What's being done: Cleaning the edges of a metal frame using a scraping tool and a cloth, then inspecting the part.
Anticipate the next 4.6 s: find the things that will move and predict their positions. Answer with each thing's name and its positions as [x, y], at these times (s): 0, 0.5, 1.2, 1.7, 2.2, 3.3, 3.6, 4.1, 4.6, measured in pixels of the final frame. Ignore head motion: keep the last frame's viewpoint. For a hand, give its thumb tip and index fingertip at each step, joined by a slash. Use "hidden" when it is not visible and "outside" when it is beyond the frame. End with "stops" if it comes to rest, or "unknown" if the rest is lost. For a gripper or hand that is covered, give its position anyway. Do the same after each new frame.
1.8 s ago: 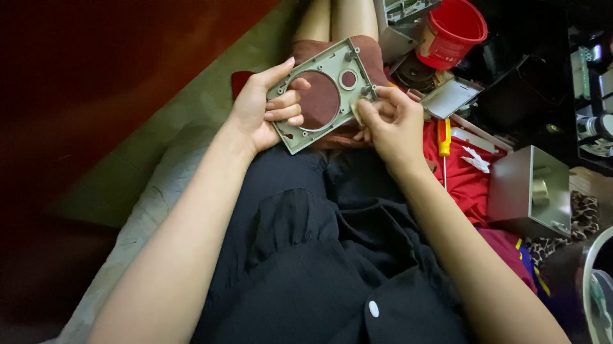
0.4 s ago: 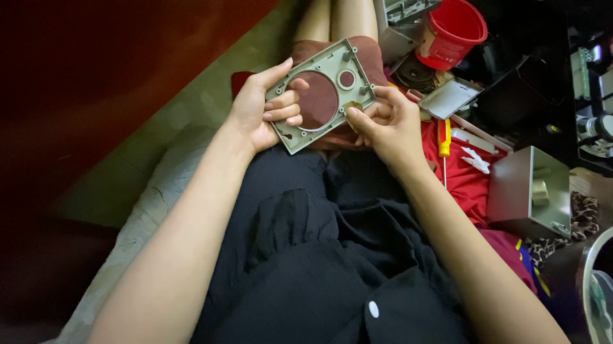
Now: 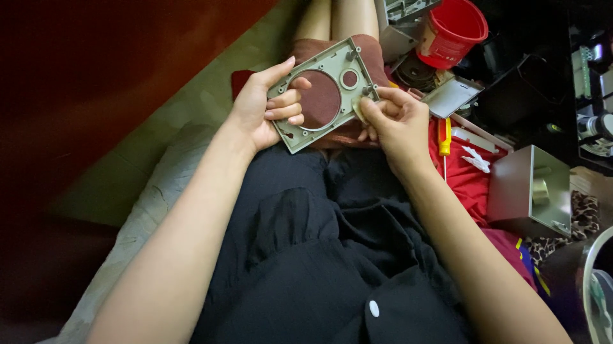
right hand: [365, 103]/[368, 94] [365, 102]/[369, 89] [355, 111]/[365, 87] [353, 116]/[366, 87] [352, 113]/[365, 85] [348, 118]/[365, 84] [355, 114]/[367, 86] stops

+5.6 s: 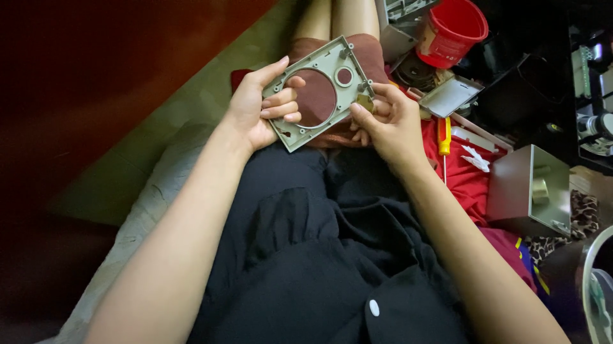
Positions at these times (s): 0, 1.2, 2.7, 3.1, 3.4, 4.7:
silver speaker frame with round holes: [318, 93] [317, 42] [307, 98] stops
small brush with yellowish bristles: [365, 102] [370, 6] [340, 99] [338, 103] [338, 108] [336, 114]
left hand: [281, 57]/[297, 83] [349, 77]/[343, 74] [339, 136]/[322, 131] stops
right hand: [355, 109]/[364, 88] [352, 3]/[359, 13] [339, 89]/[347, 85] [333, 96]/[341, 90] [335, 100]/[341, 95] [332, 105]/[337, 96]

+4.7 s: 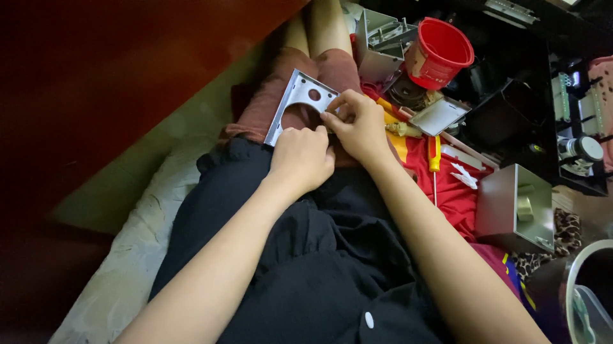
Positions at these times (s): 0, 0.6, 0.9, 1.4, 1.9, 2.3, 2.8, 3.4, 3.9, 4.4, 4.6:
silver speaker frame with round holes: [302, 112] [305, 113] [305, 113] [304, 112] [304, 112] [305, 112] [302, 98] [300, 107] stops
small brush with yellowish bristles: [330, 127] [338, 122] [336, 120] [335, 118] [333, 123] [335, 121] [322, 113] [306, 102] [310, 102] [306, 105] [305, 105]
left hand: [330, 150]/[316, 144] [333, 150]/[318, 145] [332, 149]/[317, 145] [331, 150]/[317, 145] [333, 150]/[318, 145] [334, 148]/[322, 136] [327, 145]/[276, 97] [327, 147]/[277, 102] stops
right hand: [327, 119]/[332, 110] [335, 111]/[340, 99] [335, 109]/[340, 98] [335, 107]/[340, 99] [334, 113]/[336, 104] [334, 110]/[336, 101] [295, 89]/[308, 85] [307, 90]/[317, 91] [309, 90]/[319, 92] [305, 91]/[315, 93] [304, 93]/[314, 95]

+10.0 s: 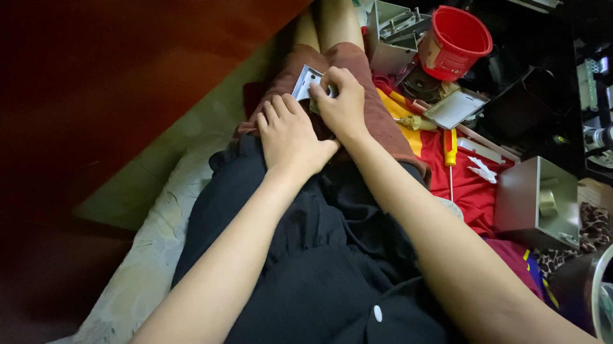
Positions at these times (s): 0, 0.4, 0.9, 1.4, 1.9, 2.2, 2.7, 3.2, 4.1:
small brush with yellowish bristles: [314, 104] [313, 101] [315, 99] [317, 98] [323, 89] [321, 85] [321, 88] [328, 82] [318, 85]
left hand: [329, 140]/[287, 98] [330, 139]/[286, 97] [334, 141]/[287, 98] [333, 139]/[287, 96] [321, 139]/[285, 98] [315, 138]/[285, 97] [336, 138]/[287, 98] [336, 138]/[287, 97] [321, 140]/[288, 98]
right hand: [314, 87]/[324, 93] [312, 83]/[323, 90] [312, 82]/[322, 87] [314, 81]/[322, 88] [311, 85]/[338, 83] [316, 87]/[329, 82] [327, 109]/[320, 97] [323, 89]/[321, 88] [323, 92]/[322, 91]

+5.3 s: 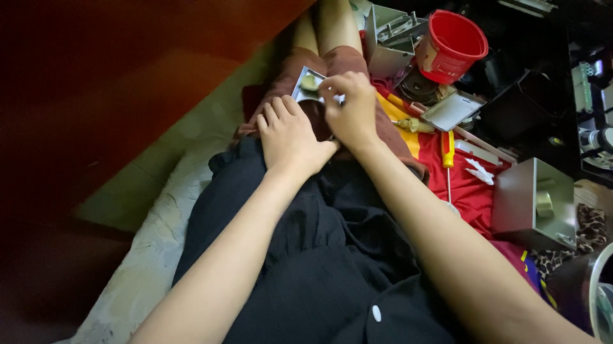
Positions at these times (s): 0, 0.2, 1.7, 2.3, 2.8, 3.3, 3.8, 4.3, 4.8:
small brush with yellowish bristles: [315, 86] [313, 90] [307, 93] [313, 89] [305, 94] [319, 93] [336, 98] [336, 116] [307, 131]
left hand: [325, 140]/[286, 100] [325, 141]/[287, 99] [317, 141]/[287, 100] [318, 140]/[287, 98] [317, 141]/[288, 99] [335, 157]/[278, 102] [334, 162]/[274, 106] [327, 163]/[276, 108] [322, 160]/[276, 109]
right hand: [324, 92]/[321, 93] [322, 94]/[317, 96] [313, 102]/[311, 99] [320, 96]/[318, 97] [311, 102]/[310, 101] [322, 96]/[323, 96] [336, 99]/[336, 98] [337, 109]/[336, 111] [312, 133]/[310, 124]

